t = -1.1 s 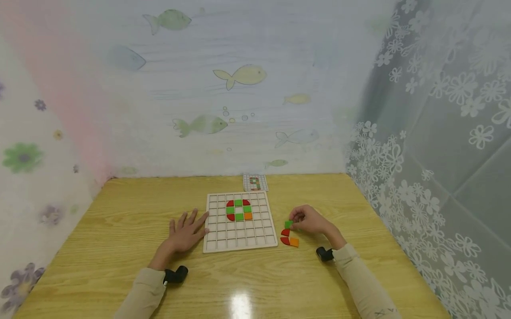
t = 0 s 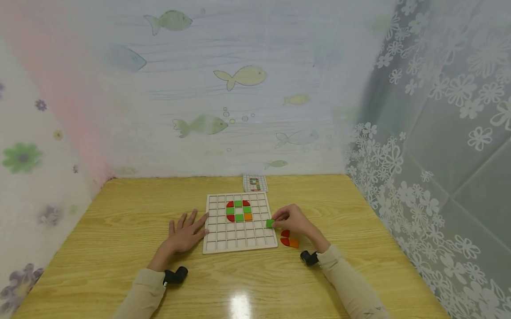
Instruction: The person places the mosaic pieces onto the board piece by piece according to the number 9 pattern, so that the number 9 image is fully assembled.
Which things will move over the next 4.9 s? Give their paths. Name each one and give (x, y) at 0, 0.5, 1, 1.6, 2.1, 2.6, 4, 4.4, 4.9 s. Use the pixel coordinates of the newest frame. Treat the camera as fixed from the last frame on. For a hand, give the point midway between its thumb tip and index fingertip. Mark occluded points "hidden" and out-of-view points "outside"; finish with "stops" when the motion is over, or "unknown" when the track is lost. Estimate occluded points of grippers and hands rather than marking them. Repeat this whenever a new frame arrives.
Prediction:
green square mosaic tile: (270, 223) (260, 227) (254, 225) (251, 224) stops
right hand: (270, 223) (259, 226) (253, 223) (250, 222) (249, 224) (249, 224) (252, 219) (260, 215) (281, 214)

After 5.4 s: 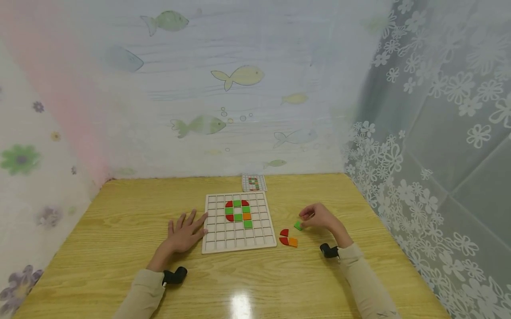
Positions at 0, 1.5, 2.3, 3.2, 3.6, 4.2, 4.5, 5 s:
green square mosaic tile: (299, 226) (296, 225) (298, 224) (283, 224) (269, 229) (258, 233) (254, 232) (251, 232)
right hand: (298, 222) (297, 226) (298, 225) (280, 222) (270, 229) (258, 232) (253, 230) (250, 230)

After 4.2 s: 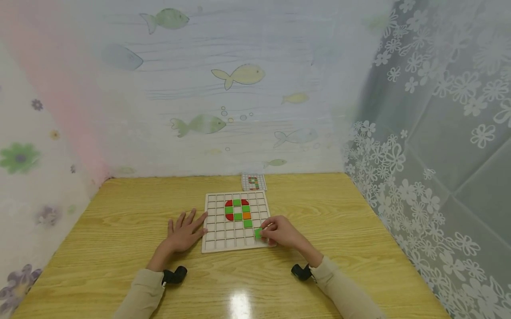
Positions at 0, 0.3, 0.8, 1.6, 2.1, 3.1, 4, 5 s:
green square mosaic tile: (259, 233) (254, 232) (251, 232) (251, 231) (251, 230) (247, 233) (250, 230) (251, 229)

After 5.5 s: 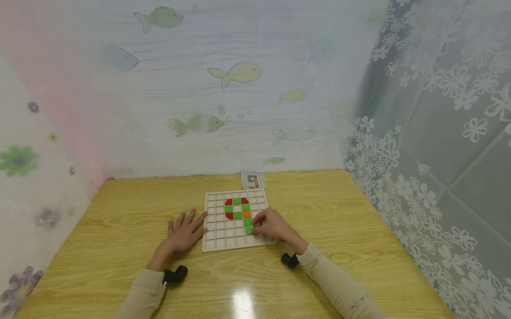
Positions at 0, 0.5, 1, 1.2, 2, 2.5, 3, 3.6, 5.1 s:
red quarter-circle mosaic tile: hidden hidden hidden hidden (284, 229) (283, 228) (283, 226) hidden (261, 236)
right hand: (250, 229) (249, 229) (249, 228) (253, 224) (279, 227) (279, 229) (280, 228) (278, 220) (261, 234)

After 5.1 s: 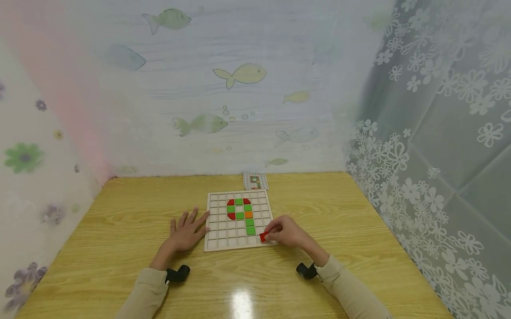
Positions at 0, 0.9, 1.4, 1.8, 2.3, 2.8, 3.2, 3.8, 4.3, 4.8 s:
red quarter-circle mosaic tile: (263, 237) (253, 238) stops
right hand: (263, 235) (253, 237) (252, 237) (253, 239) (253, 240) (252, 239) (253, 240) (253, 240) (256, 237) (276, 227)

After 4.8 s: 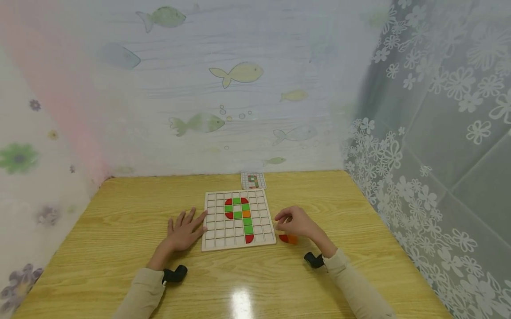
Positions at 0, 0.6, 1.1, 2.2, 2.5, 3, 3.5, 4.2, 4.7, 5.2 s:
orange square mosaic tile: (292, 239) (292, 238) (290, 231) (284, 224) (279, 226) (272, 224) (265, 228) (257, 232) (251, 235) (245, 237)
right hand: (273, 225) (291, 240) (289, 233) (281, 225) (276, 227) (270, 224) (262, 228) (255, 232) (250, 236) (243, 236)

